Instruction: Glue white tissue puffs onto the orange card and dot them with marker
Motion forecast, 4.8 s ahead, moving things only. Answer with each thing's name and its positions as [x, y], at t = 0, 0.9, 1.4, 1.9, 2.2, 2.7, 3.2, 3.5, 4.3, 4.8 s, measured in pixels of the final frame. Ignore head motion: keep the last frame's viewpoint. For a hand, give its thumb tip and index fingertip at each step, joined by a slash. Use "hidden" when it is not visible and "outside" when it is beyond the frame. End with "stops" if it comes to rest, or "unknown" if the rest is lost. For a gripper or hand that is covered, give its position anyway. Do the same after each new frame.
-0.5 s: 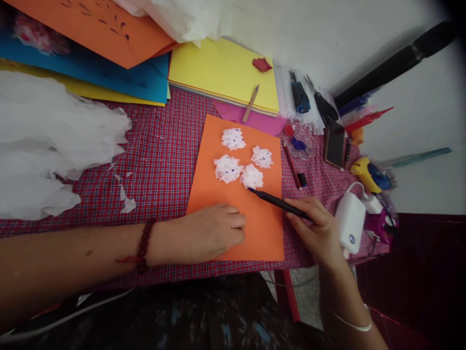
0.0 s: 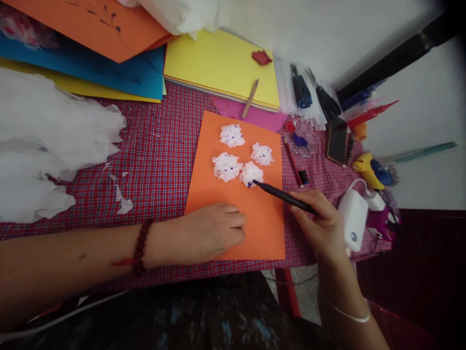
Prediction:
black marker pen: [286, 197] [295, 199] [282, 199] [284, 189] [282, 177] [299, 179] [294, 198] [289, 201] [278, 211] [281, 206]
right hand: [292, 206]/[288, 195] [303, 209]/[300, 198] [290, 209]/[285, 197] [292, 199]/[286, 188] [294, 186]/[284, 176] [303, 182]/[293, 176] [297, 204]/[288, 192] [294, 210]/[288, 197] [286, 220]/[281, 210] [287, 216]/[282, 205]

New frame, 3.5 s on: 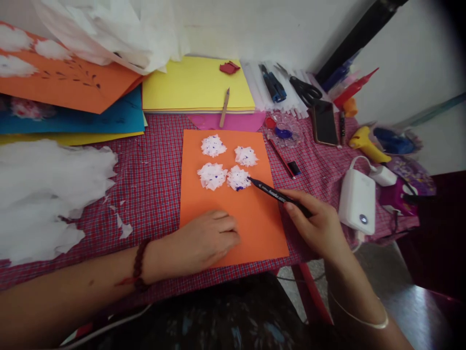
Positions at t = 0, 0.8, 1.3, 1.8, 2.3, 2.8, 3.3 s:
black marker pen: [280, 196] [272, 208] [273, 203] [277, 199] [279, 194] [278, 197] [275, 197]
right hand: [287, 204]/[279, 193] [280, 216]/[274, 207] [280, 212]/[274, 202] [285, 208]/[278, 198] [286, 206]/[281, 194] [286, 208]/[279, 197] [280, 206]/[275, 195]

